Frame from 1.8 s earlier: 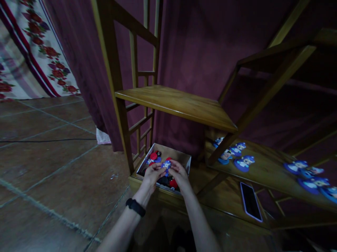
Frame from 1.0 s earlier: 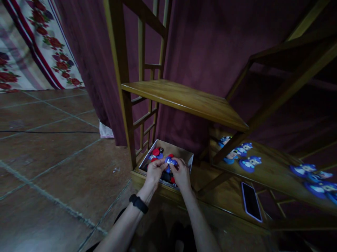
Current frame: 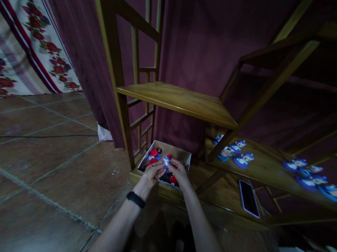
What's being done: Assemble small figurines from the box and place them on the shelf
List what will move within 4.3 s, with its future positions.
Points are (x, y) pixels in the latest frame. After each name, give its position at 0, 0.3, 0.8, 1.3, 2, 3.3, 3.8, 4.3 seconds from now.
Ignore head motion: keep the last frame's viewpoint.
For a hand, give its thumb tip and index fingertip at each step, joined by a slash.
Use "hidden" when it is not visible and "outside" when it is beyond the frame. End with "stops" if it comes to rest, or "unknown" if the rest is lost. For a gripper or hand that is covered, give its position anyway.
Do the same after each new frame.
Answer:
purple and white figurine on round base: (166, 162) (168, 162) (168, 163) (168, 165) (170, 168) (172, 172) (169, 166) (169, 164)
left hand: (166, 165)/(164, 163) (167, 166)/(165, 163) (166, 164)/(165, 160) (166, 164)/(165, 161) (170, 164)/(169, 163) (168, 171)/(172, 167) (170, 170)/(168, 164) (172, 168)/(169, 164)
right hand: (168, 165)/(168, 161) (168, 166)/(167, 163) (173, 162)/(171, 160) (171, 165)/(170, 162) (173, 164)/(171, 161) (175, 168)/(173, 165) (172, 167)/(171, 163) (170, 168)/(170, 165)

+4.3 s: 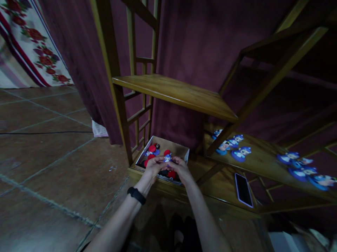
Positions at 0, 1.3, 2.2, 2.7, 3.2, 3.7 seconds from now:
purple and white figurine on round base: (167, 159) (165, 168) (176, 181) (178, 193) (201, 210) (233, 227)
left hand: (170, 163)/(167, 159) (165, 169)/(163, 168) (171, 182)/(171, 177) (175, 196)/(174, 187) (198, 217)/(194, 203) (195, 223)/(190, 207)
right hand: (169, 162)/(169, 160) (165, 173)/(165, 167) (177, 185)/(179, 177) (178, 200)/(181, 187) (202, 215)/(201, 204) (237, 230)/(233, 213)

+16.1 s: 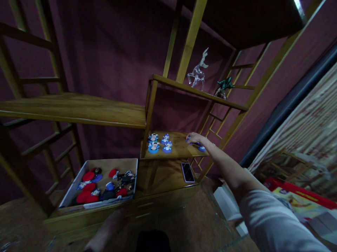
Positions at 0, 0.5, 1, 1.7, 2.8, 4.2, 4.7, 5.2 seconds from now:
round purple figurine base: (110, 186) (110, 186) (110, 186) (110, 186) (110, 186) (112, 187) (83, 190) (94, 185)
right hand: (188, 144)/(187, 140) (191, 135)/(191, 130) (139, 203)/(135, 202) (115, 197)/(106, 197) (115, 187)/(107, 187) (105, 183)/(103, 180) (112, 179)/(111, 177) (109, 182)/(108, 181)

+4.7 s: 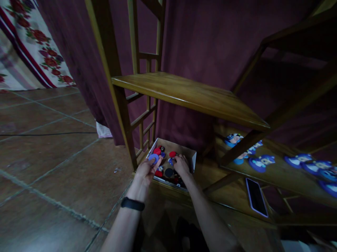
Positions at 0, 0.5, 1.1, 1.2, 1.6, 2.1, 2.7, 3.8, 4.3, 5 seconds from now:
round purple figurine base: (153, 159) (160, 159) (168, 163) (169, 162) (171, 163) (172, 163) (173, 163) (174, 161) (175, 162) (175, 164)
small purple and white figure: (171, 162) (176, 165) (173, 164) (173, 162) (175, 162) (174, 163) (175, 164) (178, 165) (179, 166) (179, 168)
left hand: (155, 159)/(155, 154) (157, 158)/(159, 156) (167, 160)/(168, 160) (167, 161)/(168, 160) (170, 162)/(171, 161) (170, 162)/(169, 163) (170, 162)/(169, 165) (174, 165)/(172, 164) (175, 167)/(173, 165) (175, 168)/(173, 167)
right hand: (174, 161)/(173, 159) (177, 167)/(174, 165) (177, 168)/(177, 162) (177, 166)/(176, 161) (178, 163)/(177, 160) (178, 164)/(176, 160) (178, 166)/(177, 160) (176, 168)/(176, 162) stops

